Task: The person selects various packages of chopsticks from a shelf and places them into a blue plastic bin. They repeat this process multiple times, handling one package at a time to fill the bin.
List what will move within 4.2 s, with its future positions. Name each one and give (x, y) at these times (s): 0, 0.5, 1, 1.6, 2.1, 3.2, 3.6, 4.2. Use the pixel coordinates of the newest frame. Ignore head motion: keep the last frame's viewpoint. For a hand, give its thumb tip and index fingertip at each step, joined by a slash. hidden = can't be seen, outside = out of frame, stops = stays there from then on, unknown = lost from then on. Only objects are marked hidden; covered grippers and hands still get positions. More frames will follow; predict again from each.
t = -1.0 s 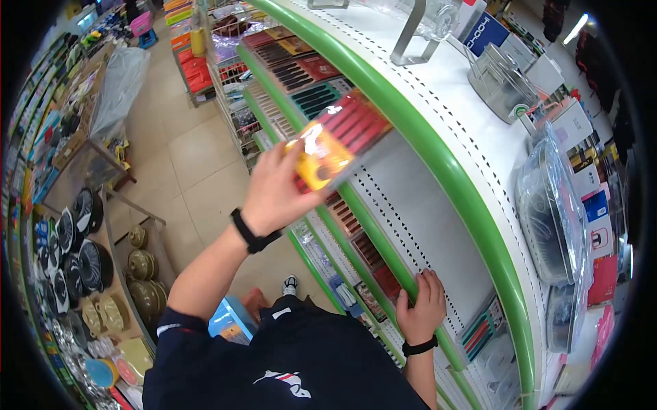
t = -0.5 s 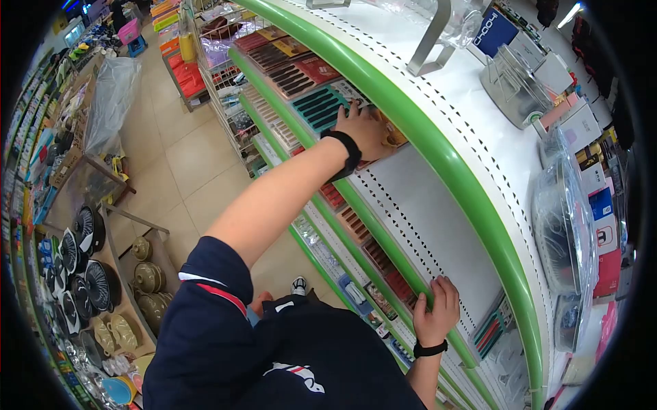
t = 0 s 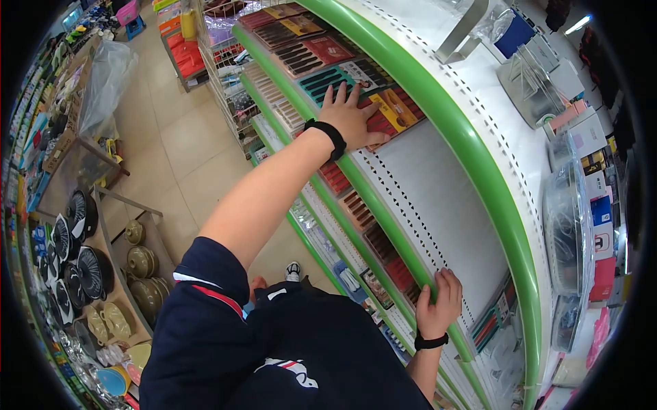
black chopstick pack with orange-yellow label: hidden hidden (256, 353) (256, 353) (248, 350) (256, 316) (440, 209) (424, 173)
left hand: (389, 140)/(376, 103) (372, 147)/(360, 112) (273, 219)/(258, 198) (279, 359)/(251, 353) (280, 350)/(252, 352) (269, 329)/(235, 308) (421, 239)/(420, 180) (411, 195)/(405, 157)
right hand: (430, 288)/(438, 275) (429, 289)/(437, 275) (424, 293)/(438, 275) (419, 295)/(436, 277) (418, 294)/(435, 277) (418, 301)/(441, 277) (432, 303)/(450, 287) (430, 296)/(449, 284)

